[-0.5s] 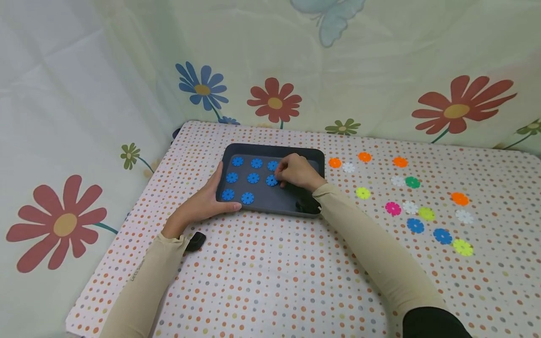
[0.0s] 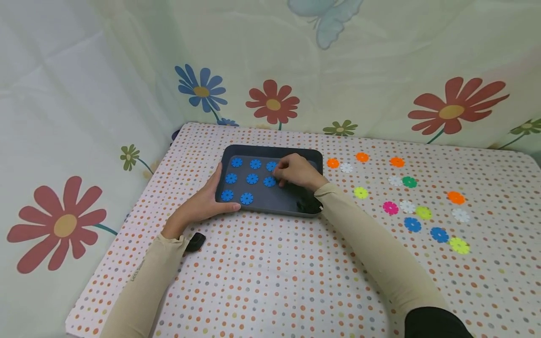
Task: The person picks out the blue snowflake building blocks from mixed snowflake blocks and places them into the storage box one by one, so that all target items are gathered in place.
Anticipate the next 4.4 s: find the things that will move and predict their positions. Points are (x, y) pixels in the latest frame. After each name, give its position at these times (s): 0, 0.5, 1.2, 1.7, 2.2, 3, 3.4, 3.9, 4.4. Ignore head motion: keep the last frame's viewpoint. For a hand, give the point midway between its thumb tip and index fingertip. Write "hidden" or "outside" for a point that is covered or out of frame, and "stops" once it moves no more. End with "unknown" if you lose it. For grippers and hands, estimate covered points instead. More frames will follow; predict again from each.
right hand: (285, 176) (289, 168) (309, 167) (325, 169) (345, 172) (379, 190) (399, 198) (413, 207) (422, 220)

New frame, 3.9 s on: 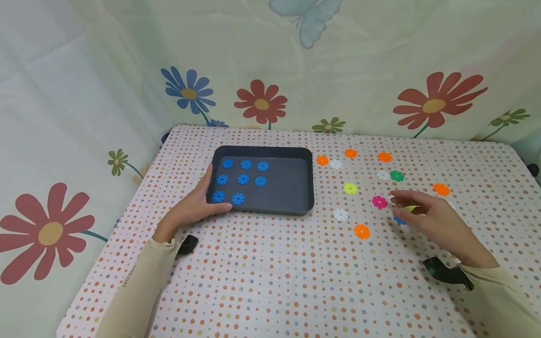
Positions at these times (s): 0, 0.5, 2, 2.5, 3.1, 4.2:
blue snowflake block: (398, 220) (399, 217) (396, 213) (381, 211) (360, 205) (326, 195)
right hand: (401, 201) (410, 213) (411, 208) (395, 207) (373, 201) (340, 191)

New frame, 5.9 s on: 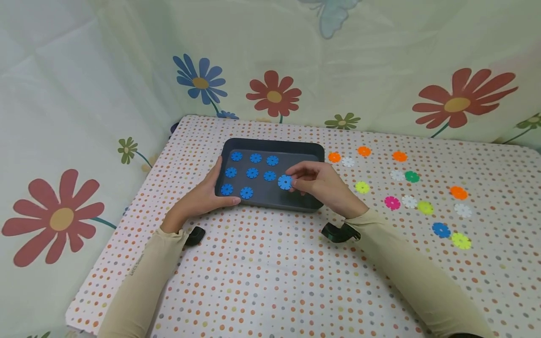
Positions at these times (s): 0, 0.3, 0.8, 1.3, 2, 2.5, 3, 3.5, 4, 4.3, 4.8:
blue snowflake block: (286, 182) (276, 182) (270, 180) (267, 186) (266, 190) (266, 191) (267, 192) stops
right hand: (300, 179) (292, 178) (285, 177) (282, 183) (281, 188) (281, 188) (282, 189) (283, 189) (284, 184) (289, 177) (303, 173)

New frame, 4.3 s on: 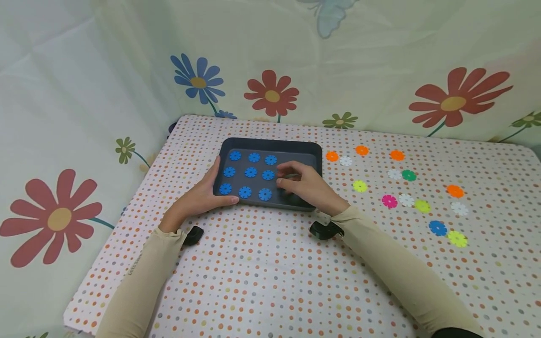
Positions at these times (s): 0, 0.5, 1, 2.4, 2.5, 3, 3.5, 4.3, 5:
right hand: (287, 176) (301, 172) (325, 168) (387, 181) (391, 183) (408, 190) (427, 196) (449, 209) (452, 226)

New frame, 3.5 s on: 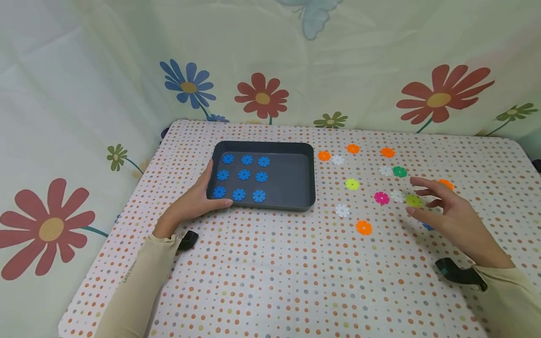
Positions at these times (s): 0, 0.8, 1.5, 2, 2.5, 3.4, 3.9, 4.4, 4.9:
blue snowflake block: (429, 225) (429, 225) (430, 221) (429, 222) (427, 221) (399, 210) (389, 203) (371, 197) (356, 191)
right hand: (417, 192) (439, 204) (443, 220) (438, 221) (439, 218) (413, 203) (403, 197) (385, 191) (369, 184)

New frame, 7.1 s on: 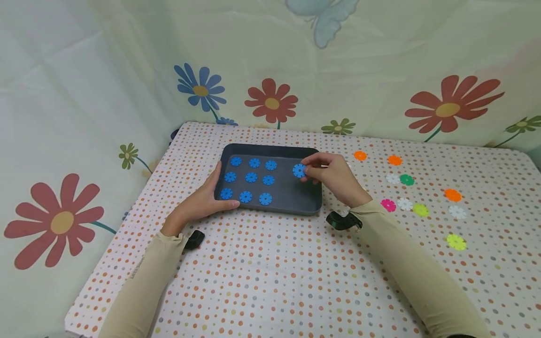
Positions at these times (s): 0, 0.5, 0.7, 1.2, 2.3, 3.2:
blue snowflake block: (299, 171) (289, 161) (286, 157) (280, 155) (285, 163) (288, 165)
right hand: (314, 167) (305, 158) (303, 155) (296, 152) (300, 161) (304, 163)

